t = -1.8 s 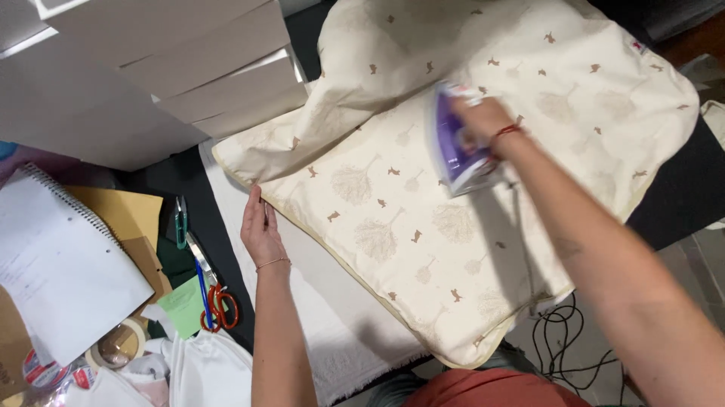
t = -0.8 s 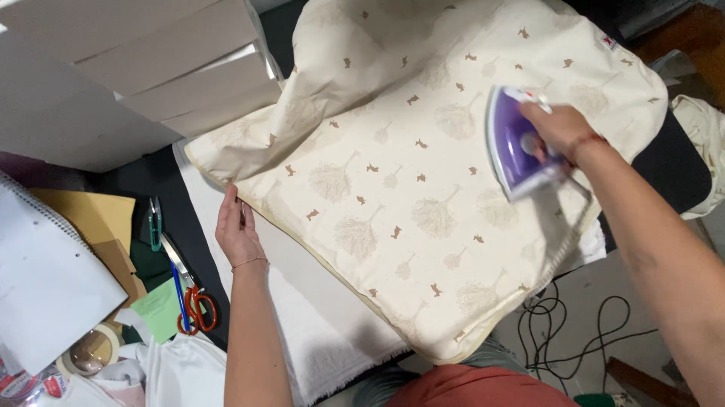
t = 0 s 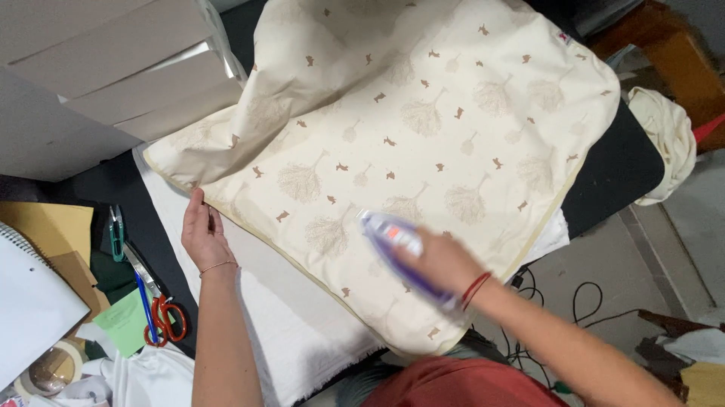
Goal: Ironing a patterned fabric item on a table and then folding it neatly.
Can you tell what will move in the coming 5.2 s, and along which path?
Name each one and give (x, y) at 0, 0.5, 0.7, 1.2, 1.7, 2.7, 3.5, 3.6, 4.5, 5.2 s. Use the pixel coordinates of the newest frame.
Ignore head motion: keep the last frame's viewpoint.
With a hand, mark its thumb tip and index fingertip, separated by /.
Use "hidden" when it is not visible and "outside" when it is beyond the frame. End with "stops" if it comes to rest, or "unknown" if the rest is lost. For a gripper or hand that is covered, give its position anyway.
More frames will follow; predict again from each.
purple and white steam iron: (410, 258) (530, 181) (560, 169) (512, 188) (449, 201) (327, 295) (358, 281) (350, 297) (412, 229) (260, 284)
cream blanket with tree and rabbit print: (397, 158) (397, 158) (420, 158) (419, 170) (397, 152) (361, 165) (366, 176) (368, 174) (370, 179) (367, 184)
left hand: (202, 207)/(197, 194) (373, 286)/(359, 274) (455, 322)/(449, 321) (420, 291)/(422, 293) (241, 168)/(244, 175) (189, 278)/(210, 273) (354, 336)/(362, 346) (353, 348)/(357, 358) (278, 304)/(284, 305) (222, 310)/(227, 309)
right hand: (381, 251)/(405, 245) (528, 149)/(546, 182) (555, 139)/(563, 160) (520, 166)/(540, 192) (442, 181)/(455, 197) (306, 321)/(334, 296) (333, 312)/(332, 281) (353, 315)/(370, 289) (399, 231)/(422, 214) (235, 294)/(267, 271)

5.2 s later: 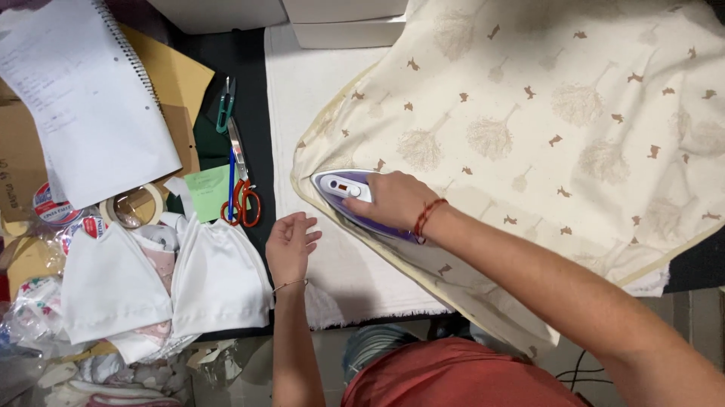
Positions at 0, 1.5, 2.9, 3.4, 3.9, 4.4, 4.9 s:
purple and white steam iron: (362, 203) (486, 123) (547, 277) (695, 279) outside outside outside
cream blanket with tree and rabbit print: (521, 147) (536, 124) (571, 144) (566, 147) (571, 166) (571, 175) (545, 170)
left hand: (302, 215)/(303, 216) (332, 91)/(327, 97) (409, 231)/(416, 225) (503, 263)/(489, 255) (427, 193)/(435, 180) (395, 188)/(377, 199) (379, 139)/(375, 153)
right hand: (342, 202)/(368, 195) (473, 84)/(490, 116) (549, 254)/(546, 252) outside/(718, 284) outside outside outside

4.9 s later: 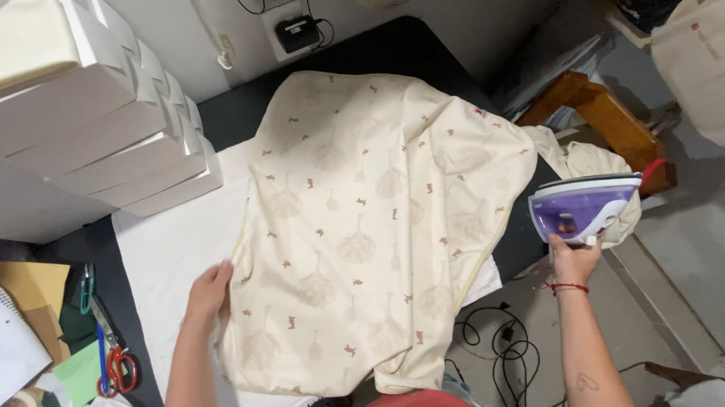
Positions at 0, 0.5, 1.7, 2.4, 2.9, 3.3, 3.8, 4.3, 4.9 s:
cream blanket with tree and rabbit print: (362, 232) (365, 229) (301, 233) (326, 299) (328, 316) (313, 319) (319, 319) (309, 319) (333, 306)
left hand: (228, 263)/(236, 273) (251, 200)/(250, 206) outside outside outside (136, 350)/(109, 343) (122, 354)/(118, 353) (88, 360)/(84, 359) (111, 354)/(99, 351)
right hand: (551, 234)/(582, 222) (462, 267)/(477, 272) (551, 219)/(556, 213) (533, 275)/(536, 278) (536, 294)/(539, 303) (432, 203)/(435, 185) (442, 203)/(448, 203) (458, 164)/(459, 163) (451, 179)/(454, 174)

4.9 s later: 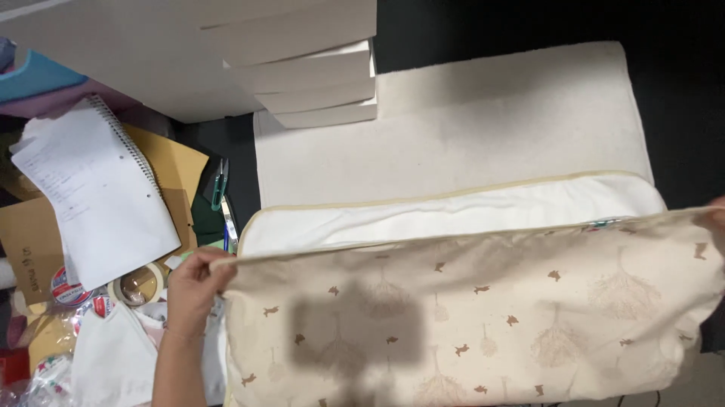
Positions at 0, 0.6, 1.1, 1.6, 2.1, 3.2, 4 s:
cream blanket with tree and rabbit print: (459, 303) (456, 303) (452, 293) (443, 285) stops
left hand: (237, 268)/(227, 261) (244, 300)/(251, 301) (322, 226)/(326, 215) (316, 202)/(313, 210) (356, 239)/(349, 201) (344, 225)/(337, 227) (329, 276)/(320, 241)
right hand: (662, 205)/(667, 200) (679, 217)/(675, 213) (367, 246)/(361, 217) (349, 245)/(357, 243) (362, 235)/(359, 228) (370, 240)/(363, 242) (354, 222)/(356, 217)

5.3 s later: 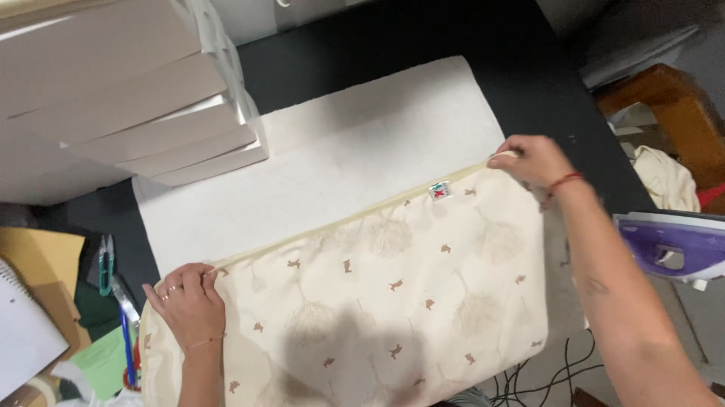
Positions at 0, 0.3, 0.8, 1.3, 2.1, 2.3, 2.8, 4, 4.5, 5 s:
cream blanket with tree and rabbit print: (362, 300) (368, 310) (379, 323) (375, 247) (357, 284) (354, 286) (360, 291) (363, 294) (362, 286) (361, 278)
left hand: (211, 270)/(207, 273) (201, 275)/(193, 280) (142, 314)/(128, 328) outside outside outside outside outside unknown
right hand: (493, 165)/(498, 163) (488, 165)/(503, 165) (521, 174)/(551, 170) unknown

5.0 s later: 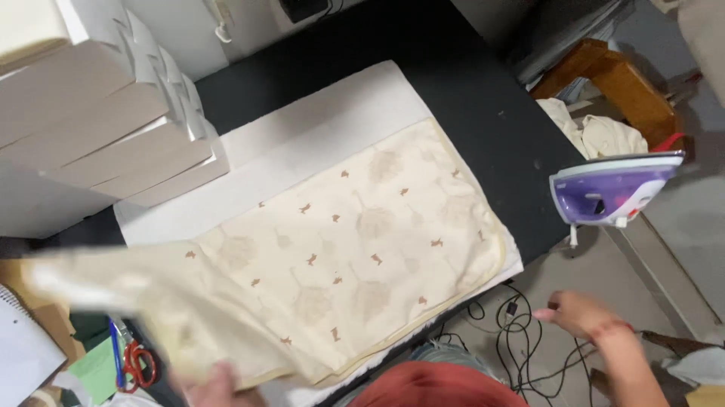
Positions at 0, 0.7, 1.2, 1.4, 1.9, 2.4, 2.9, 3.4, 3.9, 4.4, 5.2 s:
cream blanket with tree and rabbit print: (328, 260) (399, 229) (395, 228) (400, 234) (400, 234) (400, 234) (404, 238) (429, 256) (400, 233) (401, 274) (367, 218)
left hand: (223, 361)/(189, 351) (470, 290)/(471, 272) (386, 270)/(370, 237) (389, 232)/(386, 209) (328, 209)/(303, 186) (382, 350)/(364, 313) (317, 244)/(289, 241) (348, 279)/(328, 255) (307, 258)/(292, 246) (285, 298)/(288, 295) (378, 311)/(358, 273)
right hand: (534, 313)/(549, 311) (493, 219)/(490, 214) (494, 226)/(496, 195) (378, 212)/(367, 199) (405, 142)/(417, 116) (499, 251)/(496, 224) (454, 178)/(468, 172) (487, 180)/(487, 164) (476, 195)/(465, 178) (476, 236)/(466, 231) (451, 191)/(456, 174)

